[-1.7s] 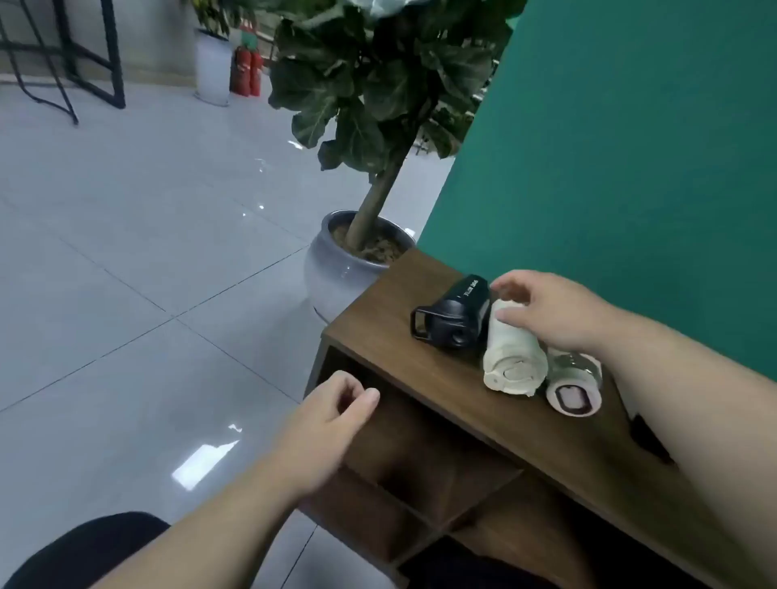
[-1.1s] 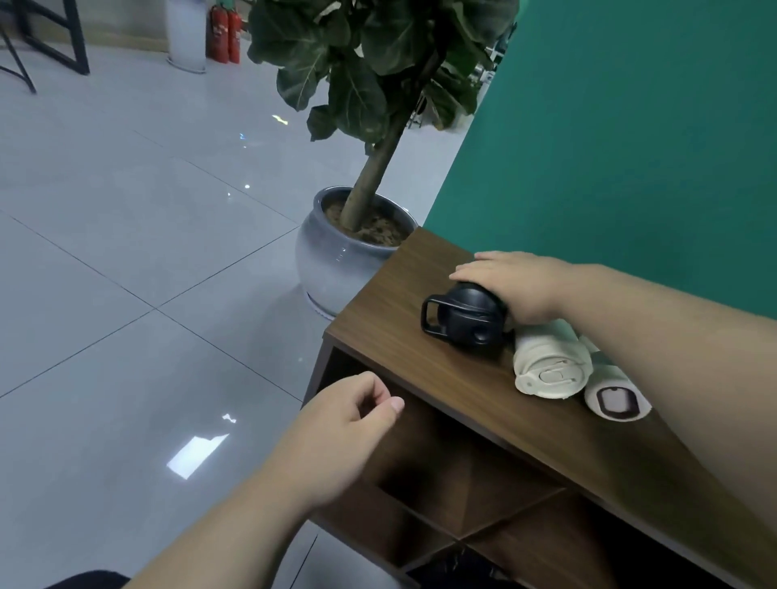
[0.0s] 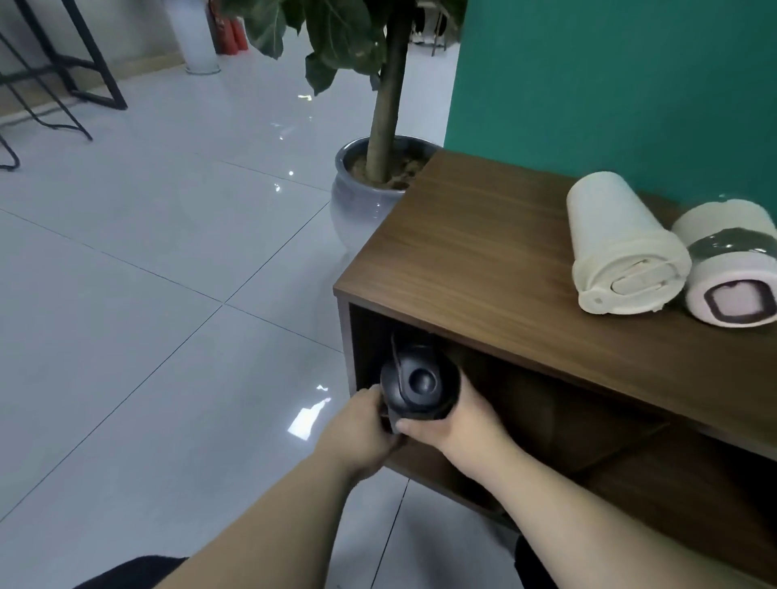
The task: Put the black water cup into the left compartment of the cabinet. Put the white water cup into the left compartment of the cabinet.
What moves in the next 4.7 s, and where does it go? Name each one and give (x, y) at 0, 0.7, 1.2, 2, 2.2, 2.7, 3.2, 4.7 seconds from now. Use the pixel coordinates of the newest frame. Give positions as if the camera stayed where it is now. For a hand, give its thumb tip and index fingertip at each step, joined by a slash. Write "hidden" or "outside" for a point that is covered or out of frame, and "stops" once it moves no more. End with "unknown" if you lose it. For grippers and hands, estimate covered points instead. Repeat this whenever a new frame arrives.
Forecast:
white lidded coffee cup: (622, 244) (622, 244) (622, 244) (622, 244) (622, 244) (622, 244) (617, 236) (523, 425)
left hand: (409, 437)/(408, 415) (404, 412)/(393, 384) (399, 411)/(390, 388) (401, 413)/(391, 388) (399, 422)/(387, 389) (416, 428)/(393, 411) (487, 392)/(470, 373) (500, 496)/(485, 429)
right hand: (394, 434)/(418, 370) (394, 406)/(417, 359) (403, 411)/(425, 378) (403, 414)/(431, 388) (409, 430)/(438, 403) (483, 457)/(459, 419) (579, 277)/(693, 216) (508, 482)/(545, 391)

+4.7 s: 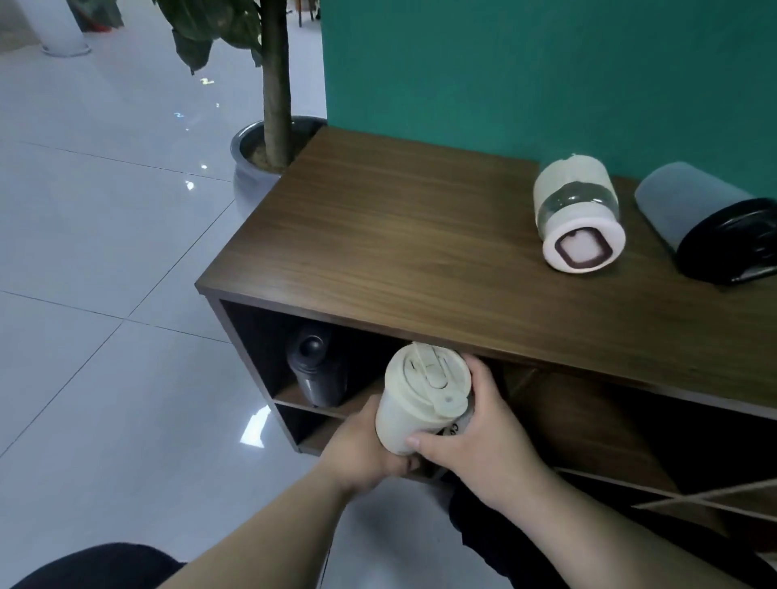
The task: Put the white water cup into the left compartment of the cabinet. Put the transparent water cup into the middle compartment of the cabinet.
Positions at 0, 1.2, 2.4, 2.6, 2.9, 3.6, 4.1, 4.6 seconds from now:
white lidded coffee cup: (420, 396) (424, 384) stops
transparent bottle with cream sleeve and pink lid: (577, 213) (577, 213) (577, 213) (577, 213) (577, 213) (533, 213) (649, 506) (589, 432)
left hand: (416, 466)/(401, 405) (409, 428)/(390, 388) (404, 452)/(389, 416) (425, 442)/(410, 429) (451, 408)/(449, 386) (491, 396)/(487, 387) outside/(581, 468) (562, 488)/(584, 439)
right hand: (403, 455)/(432, 359) (394, 404)/(448, 361) (461, 456)/(486, 375) (508, 460)/(501, 398) (538, 294)/(598, 254) (556, 220)/(611, 209) (651, 507)/(673, 407) (581, 464)/(587, 402)

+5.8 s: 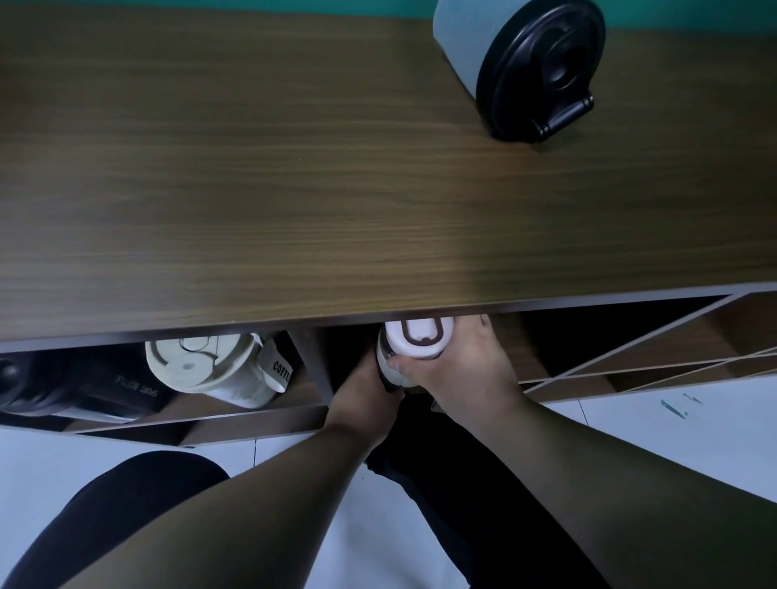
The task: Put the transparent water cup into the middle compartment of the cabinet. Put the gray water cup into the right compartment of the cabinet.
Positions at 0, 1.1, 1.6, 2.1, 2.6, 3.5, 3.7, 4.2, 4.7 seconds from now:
gray shaker cup with black lid: (517, 58) (517, 58) (517, 58) (498, 33) (501, 142) (530, 353) (521, 346) (512, 342) (520, 342)
left hand: (404, 382)/(400, 334) (406, 429)/(395, 370) (354, 350)/(390, 290) (363, 229)/(368, 213) (366, 307)/(206, 131) (550, 415)/(540, 358) (522, 379)/(549, 340) (518, 360)/(499, 316) (518, 366)/(497, 316)
right hand: (390, 361)/(432, 300) (508, 397)/(502, 381) (572, 134)/(703, 77) outside/(615, 15) (568, 105)/(594, 91) (513, 398)/(565, 301) (516, 387)/(533, 306) (510, 367)/(520, 301) (518, 359)/(532, 308)

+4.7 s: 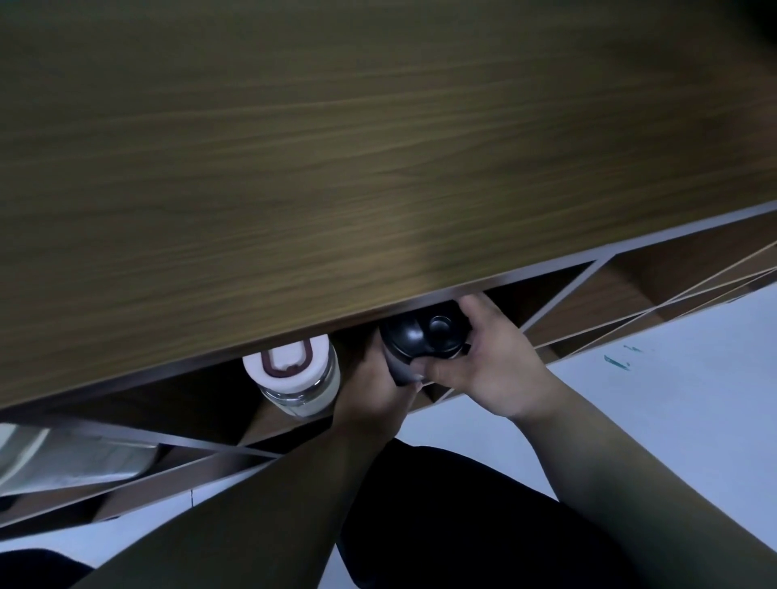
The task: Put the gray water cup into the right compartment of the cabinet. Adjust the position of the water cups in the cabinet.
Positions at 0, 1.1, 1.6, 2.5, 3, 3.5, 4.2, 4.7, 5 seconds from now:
white lidded coffee cup: (63, 458) (63, 458) (63, 458) (63, 458) (63, 458) (63, 458) (4, 453) (35, 426) (9, 437)
transparent bottle with cream sleeve and pink lid: (295, 375) (295, 375) (295, 375) (280, 374) (281, 374) (283, 376) (270, 385) stops
gray shaker cup with black lid: (421, 341) (422, 341) (440, 328) stops
left hand: (432, 364)/(404, 314) (436, 378)/(412, 325) (374, 489)/(356, 462) (304, 398)/(262, 336) (299, 399)/(270, 336) (306, 438)/(283, 393) (62, 535)/(5, 472) (64, 474)/(59, 412) (49, 483)/(45, 418)
right hand: (411, 366)/(424, 304) (413, 373)/(438, 292) (388, 420)/(429, 290) (268, 392)/(267, 352) (266, 390)/(268, 351) (258, 406)/(296, 341) outside/(34, 388) outside/(26, 393) outside/(20, 396)

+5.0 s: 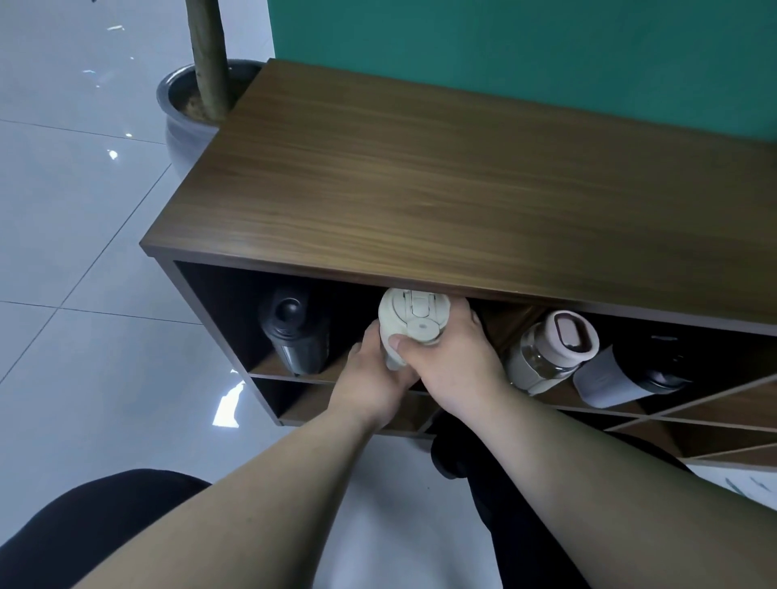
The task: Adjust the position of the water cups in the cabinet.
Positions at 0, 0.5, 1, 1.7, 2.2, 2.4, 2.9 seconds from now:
left hand: (420, 359)/(399, 324) (420, 363)/(402, 325) (352, 387)/(325, 388) (316, 343)/(260, 322) (316, 346)/(273, 321) (320, 347)/(270, 323) (325, 357)/(272, 359)
right hand: (392, 339)/(433, 304) (389, 340)/(435, 305) (328, 413)/(337, 339) (292, 347)/(313, 294) (275, 342)/(324, 287) (292, 344)/(313, 294) (291, 369)/(343, 305)

